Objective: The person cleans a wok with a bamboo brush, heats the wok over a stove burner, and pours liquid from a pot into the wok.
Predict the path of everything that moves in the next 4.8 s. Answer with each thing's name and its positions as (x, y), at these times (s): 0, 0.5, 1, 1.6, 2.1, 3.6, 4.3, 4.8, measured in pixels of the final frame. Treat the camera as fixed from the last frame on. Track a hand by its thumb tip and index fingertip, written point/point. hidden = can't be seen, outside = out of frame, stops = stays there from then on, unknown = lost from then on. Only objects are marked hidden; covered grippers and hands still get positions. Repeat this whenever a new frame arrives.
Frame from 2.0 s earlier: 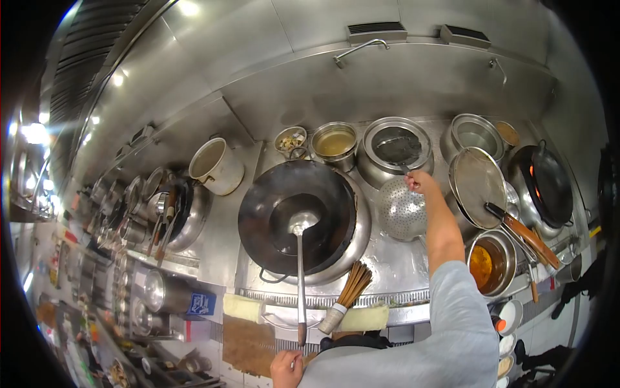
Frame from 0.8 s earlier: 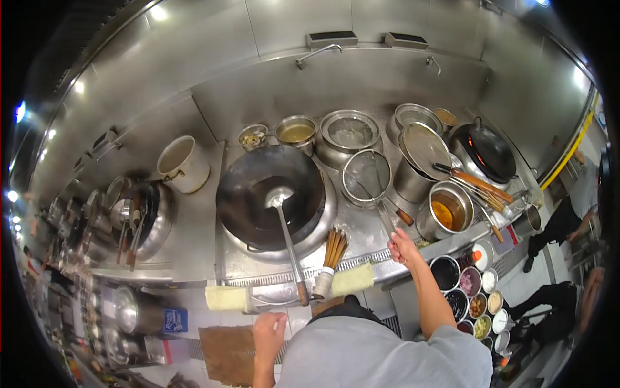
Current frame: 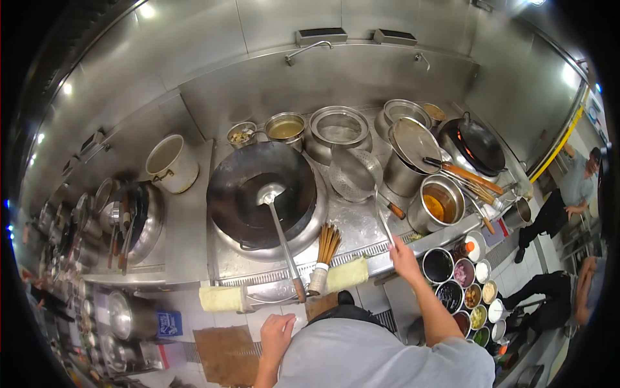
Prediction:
small fine-mesh skimmer with metal handle: (356, 176) (352, 112) (349, 123) (345, 127) (346, 127) (363, 139) (348, 116) (347, 120)
left hand: (290, 319)/(292, 315) (280, 328)/(277, 324) (303, 355)/(301, 354) (297, 345)/(296, 345) (293, 348)/(292, 348) (284, 352)/(285, 353) (299, 346)/(300, 347) (299, 345)/(300, 345)
right hand: (389, 245)/(390, 234) (369, 145)/(369, 140) (364, 136)/(364, 140) (351, 145)/(350, 146) (355, 158)/(355, 157) (396, 217)/(395, 204) (363, 138)/(361, 132) (365, 139)/(363, 134)

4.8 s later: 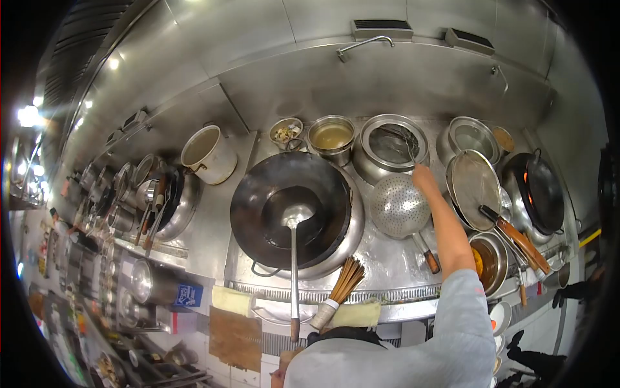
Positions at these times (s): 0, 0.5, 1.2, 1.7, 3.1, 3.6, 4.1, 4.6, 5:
small fine-mesh skimmer with metal handle: (401, 142) (398, 147) (396, 154) (395, 198) (412, 127) (401, 142) (396, 150) (396, 151) (398, 167)
right hand: (418, 169)/(418, 162) (416, 161)/(415, 164) (400, 190)/(401, 186) (403, 252)/(405, 245) (425, 200)/(429, 188) (418, 171)/(418, 167) (410, 166)/(409, 168) (401, 183)/(400, 184) (405, 213)/(405, 211)

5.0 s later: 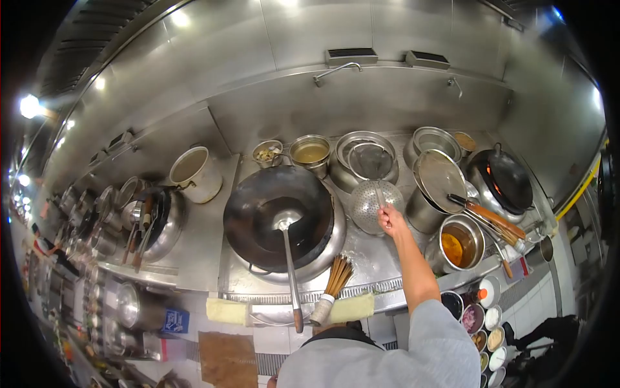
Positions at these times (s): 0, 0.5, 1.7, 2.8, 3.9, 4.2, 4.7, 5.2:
small fine-mesh skimmer with metal handle: (372, 167) (381, 227) (382, 146) (368, 157) (377, 169) (381, 205) (395, 278) (403, 307)
left hand: (283, 369)/(283, 368) (275, 367)/(276, 366) (280, 370)/(282, 370) (291, 371)/(291, 373) (283, 371)/(284, 370) (273, 357)/(275, 355) (290, 345)/(292, 340) (306, 353)/(309, 347)
right hand: (382, 205)/(382, 203) (406, 288)/(408, 278) (404, 215)/(406, 204) (382, 174)/(382, 175) (388, 215)/(389, 208) (396, 268)/(401, 254) (392, 342)/(399, 328) (399, 359)/(403, 348)

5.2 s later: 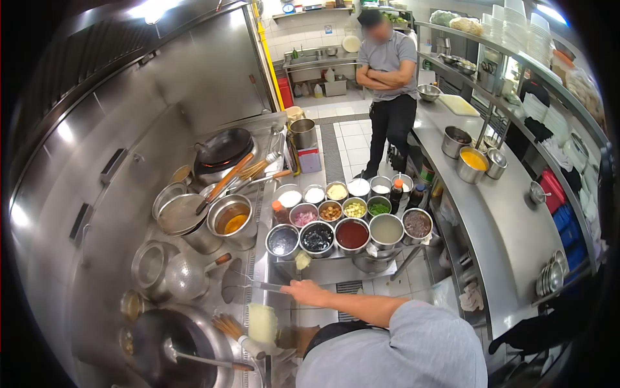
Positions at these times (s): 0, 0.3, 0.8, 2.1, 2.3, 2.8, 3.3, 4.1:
small fine-mesh skimmer with metal handle: (238, 281) (223, 264) (246, 269) (185, 293) (148, 282) (147, 266) (138, 287) outside
left hand: (297, 368)/(293, 364) (308, 366)/(303, 363) (308, 336)/(304, 330) outside outside (244, 382)/(237, 379) (240, 372)/(224, 366) outside
right hand: (293, 290)/(283, 286) (301, 284)/(290, 276) (314, 299)/(307, 298) (237, 313)/(233, 310) (193, 295)/(194, 295) (199, 287)/(194, 277) (196, 303)/(191, 299) outside

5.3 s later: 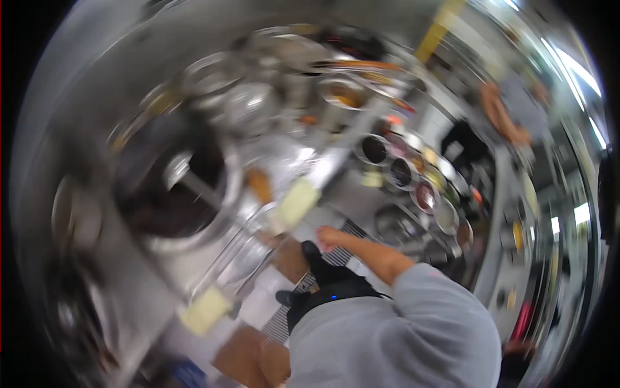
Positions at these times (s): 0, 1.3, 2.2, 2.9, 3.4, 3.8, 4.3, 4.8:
large black wok: (170, 175) (170, 175) (169, 185) (175, 196) (174, 173) (173, 135) (169, 192) (167, 176)
long steel ladle with wooden grip: (209, 198) (209, 198) (290, 125) (294, 124) (318, 135) (318, 126) (297, 138) (288, 142)
left hand: (253, 320)/(257, 325) (255, 318)/(257, 318) (168, 250)/(184, 250) (178, 272)/(196, 275) (129, 212)/(144, 225) (132, 100)/(139, 122) (120, 238)/(138, 250) (182, 220)/(194, 220)
right hand: (317, 234)/(314, 237) (295, 222)/(289, 224) (302, 153)/(304, 146) (315, 168)/(316, 153) (341, 185)/(340, 168) (343, 182)/(343, 163) (318, 172)/(318, 153) (272, 209)/(274, 184)

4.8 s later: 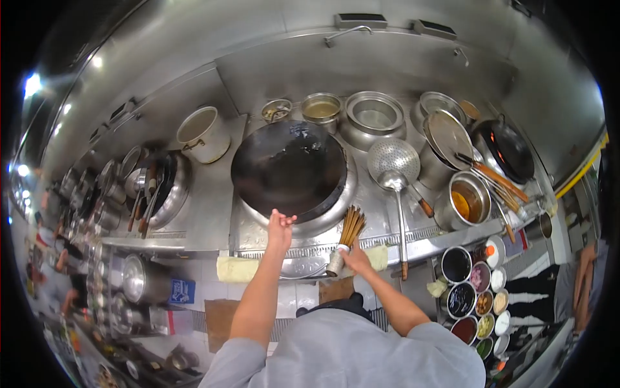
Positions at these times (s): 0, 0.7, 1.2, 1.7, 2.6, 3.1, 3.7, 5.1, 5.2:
bamboo wok brush: (347, 240) (391, 199) (366, 180) (295, 148) (291, 177) (250, 173) (318, 122) (324, 123) (291, 175)
left hand: (273, 207)/(280, 215) (268, 212)/(274, 209) (229, 285)/(230, 281) (225, 313)/(224, 309) (289, 228)/(288, 218) (286, 220)/(286, 214) (288, 220)/(288, 214) (281, 241)/(282, 220) (282, 241)/(283, 220)
right hand: (342, 250)/(360, 234) (363, 218)/(384, 207) (354, 207)/(368, 192) (315, 163)/(316, 141) (314, 182)/(313, 163) (262, 188)/(271, 171) (322, 146)/(331, 127) (325, 152)/(331, 129) (303, 181)/(303, 159)

